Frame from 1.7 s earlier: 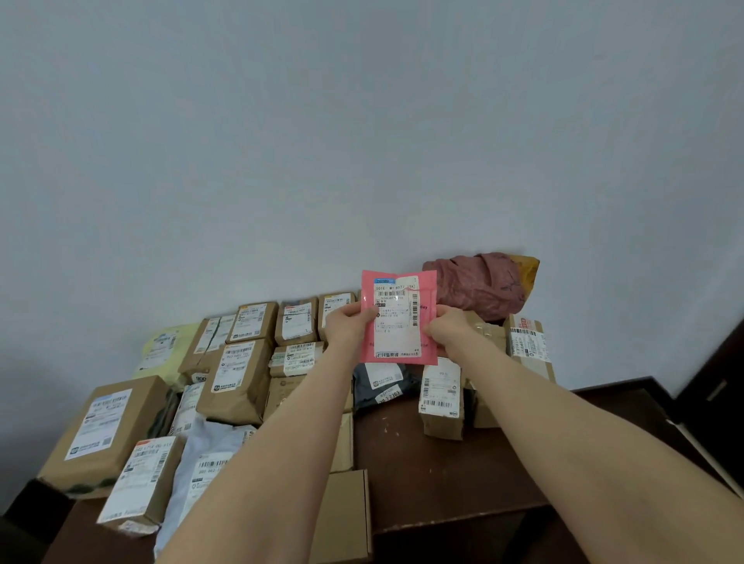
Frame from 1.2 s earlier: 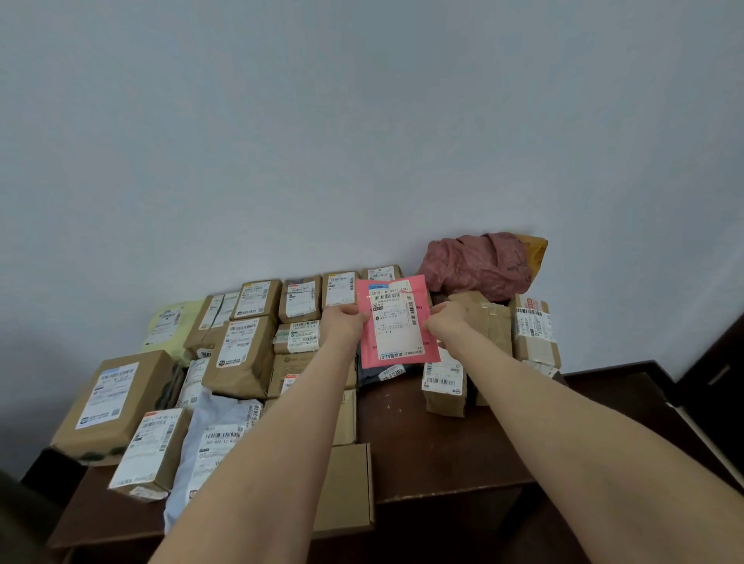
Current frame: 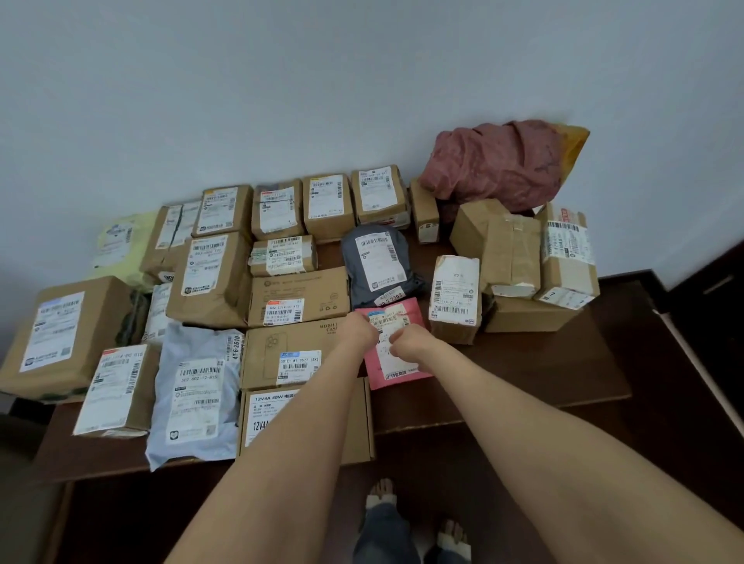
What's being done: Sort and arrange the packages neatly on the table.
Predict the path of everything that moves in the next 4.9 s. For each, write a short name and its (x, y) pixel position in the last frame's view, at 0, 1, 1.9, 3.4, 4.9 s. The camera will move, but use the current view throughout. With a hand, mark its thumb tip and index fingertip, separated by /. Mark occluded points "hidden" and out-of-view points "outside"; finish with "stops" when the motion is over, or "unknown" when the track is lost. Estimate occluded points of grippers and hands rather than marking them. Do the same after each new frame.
small box with white label covering its top: (455, 297) (452, 285) (431, 203) (450, 130) (431, 252)
left hand: (369, 331)/(368, 326) (433, 307)/(434, 307) (419, 219)/(406, 199) (421, 127)/(373, 114) (409, 230)/(418, 232)
right hand: (397, 345)/(395, 339) (450, 309)/(464, 305) (450, 210)/(450, 216) (470, 129)/(467, 159) (426, 240)/(426, 243)

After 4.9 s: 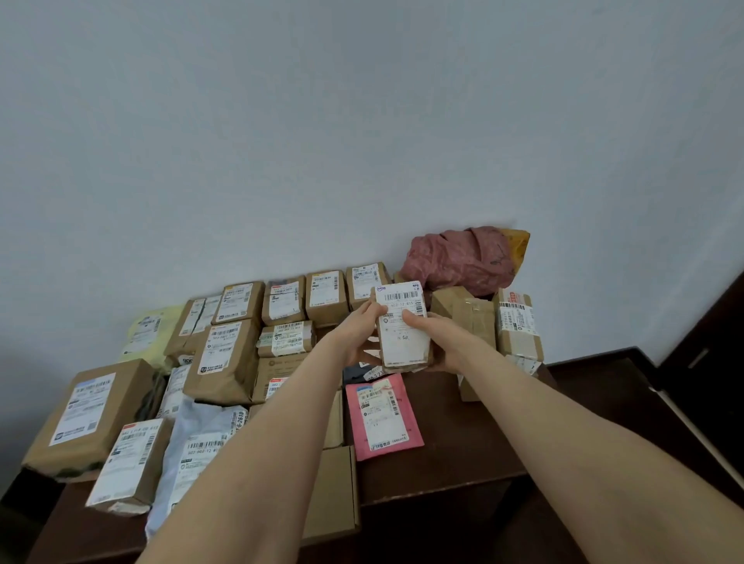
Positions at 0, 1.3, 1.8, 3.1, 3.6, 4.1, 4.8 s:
flat brown box with square barcode label: (409, 300) (409, 300) (409, 300) (407, 296) (406, 285) (393, 260) (390, 236)
left hand: (384, 309)/(392, 311) (395, 318)/(400, 322) (396, 317)/(400, 321) (384, 287)/(393, 291) (394, 276)/(400, 281) (376, 259)/(386, 259) (353, 209)/(379, 239)
right hand: (396, 316)/(399, 319) (404, 323)/(413, 320) (410, 321)/(423, 313) (397, 288)/(394, 287) (401, 278)/(397, 280) (386, 256)/(396, 253) (409, 254)/(408, 222)

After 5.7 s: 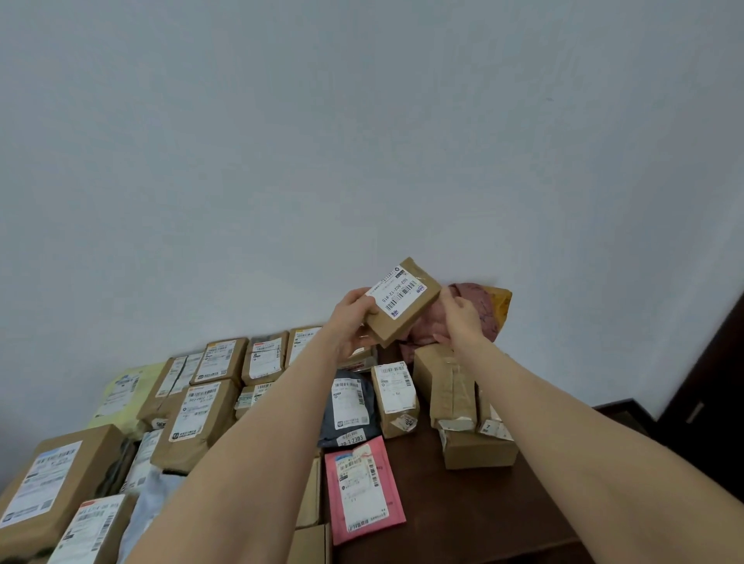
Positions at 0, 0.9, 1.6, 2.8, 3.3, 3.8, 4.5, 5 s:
flat brown box with square barcode label: (399, 301) (389, 336) (372, 341) (380, 553) outside stops
left hand: (374, 314)/(379, 293) (370, 304)/(372, 313) (348, 327)/(348, 328) unknown
right hand: (442, 289)/(444, 300) (396, 316)/(397, 310) (387, 332)/(398, 328) (406, 556)/(407, 547) (404, 509)/(414, 499) (389, 412)/(402, 395) (383, 382)/(393, 378) (429, 331)/(425, 321)

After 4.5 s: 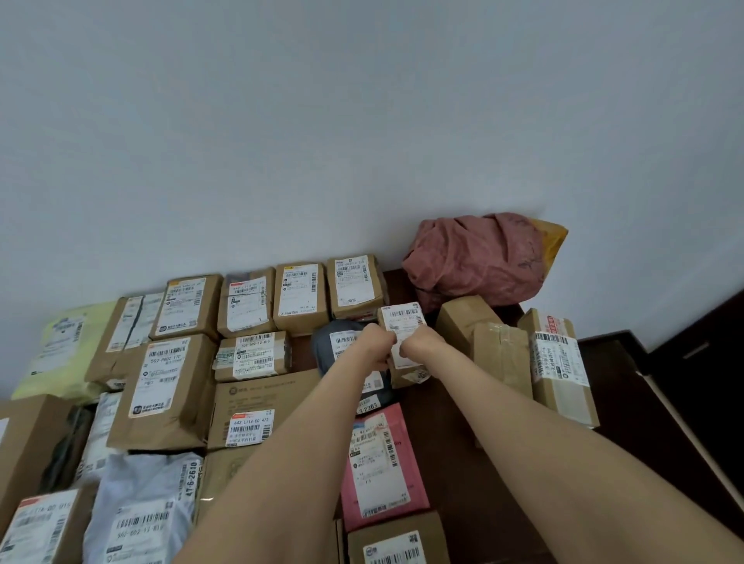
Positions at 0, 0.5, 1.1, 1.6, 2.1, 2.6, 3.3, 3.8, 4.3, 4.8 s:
plain taped brown box: (502, 355) (502, 355) (497, 379) (492, 355) (408, 342) (344, 439) (324, 427) stops
narrow box with red print and barcode label: (558, 365) (558, 365) (547, 370) (549, 347) (473, 334) (392, 424) (424, 446) stops
brown box with large shipping label: (465, 320) (465, 320) (465, 320) (465, 320) (465, 320) (465, 320) (465, 320) (484, 338) (468, 330) (500, 285)
left hand: (388, 345)/(395, 349) (445, 323)/(429, 323) (510, 385)/(481, 386) (501, 367)/(480, 369) (406, 350)/(392, 352) (332, 444)/(322, 440) (342, 405)/(334, 406) (432, 350)/(441, 331) (425, 341)/(434, 329) (457, 245)/(456, 281)
right hand: (402, 344)/(411, 335) (483, 297)/(474, 279) (528, 378)/(561, 357) (528, 358)/(552, 336) (460, 343)/(474, 326) (403, 427)/(407, 409) (406, 413)/(404, 413) (457, 338)/(509, 314) (461, 330)/(499, 304) (521, 308)/(529, 253)

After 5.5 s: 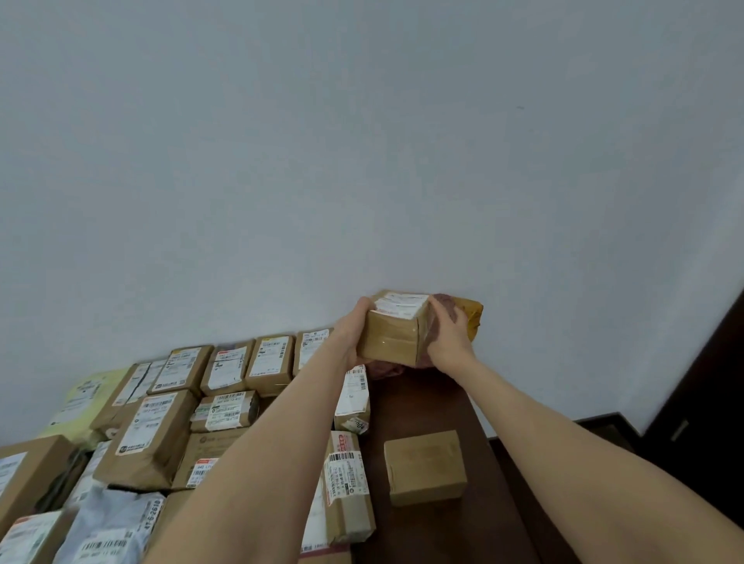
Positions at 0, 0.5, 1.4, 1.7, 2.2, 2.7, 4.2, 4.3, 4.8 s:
brown box with large shipping label: (398, 328) (397, 317) (397, 376) (394, 388) (388, 382) (387, 382) (404, 416) stops
brown box with label at one end: (425, 467) (425, 467) (425, 467) (425, 467) (425, 467) (425, 467) (426, 381) (426, 368) (421, 332)
left hand: (377, 307)/(386, 319) (378, 341)/(392, 323) (364, 396)/(367, 384) (365, 404)/(363, 402) (359, 400)/(358, 403) (357, 408)/(358, 401) (394, 372)/(395, 375) (392, 361)/(395, 362) (396, 328)/(392, 325)
right hand: (433, 341)/(431, 295) (404, 333)/(412, 319) (403, 392)/(420, 377) (402, 401)/(413, 399) (418, 395)/(413, 398) (405, 395)/(404, 390) (450, 372)/(452, 371) (453, 366)/(455, 362) (433, 329)/(440, 335)

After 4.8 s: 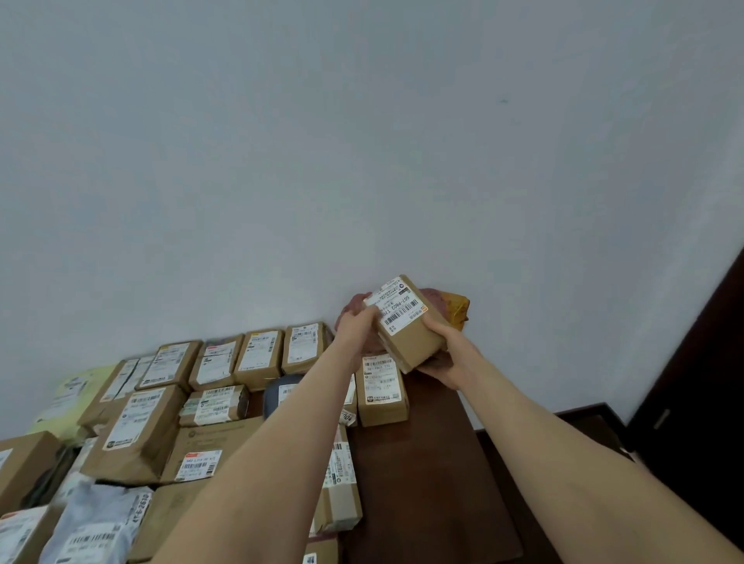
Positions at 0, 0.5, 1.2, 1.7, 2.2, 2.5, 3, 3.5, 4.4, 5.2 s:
narrow box with red print and barcode label: (339, 474) (339, 474) (339, 474) (339, 474) (339, 474) (339, 474) (339, 474) (332, 467) (363, 382) (396, 370)
brown box with label at one end: (406, 322) (401, 351) (404, 327) (451, 379) (431, 374) (427, 371) (418, 386) stops
left hand: (380, 318)/(377, 316) (391, 310)/(374, 311) (390, 322)/(393, 320) (435, 386)/(439, 384) (427, 386)/(428, 386) (417, 389)/(423, 389) (321, 400)/(326, 389) (312, 458)/(307, 459) (337, 373)/(340, 380) (355, 360)/(359, 347)
right hand: (417, 319)/(425, 325) (404, 321)/(415, 308) (419, 332)/(419, 323) (465, 382)/(459, 373) (445, 389)/(442, 383) (438, 388)/(439, 380) (386, 393)/(393, 380) (311, 479)/(349, 462) (394, 391)/(420, 371) (418, 352)/(435, 355)

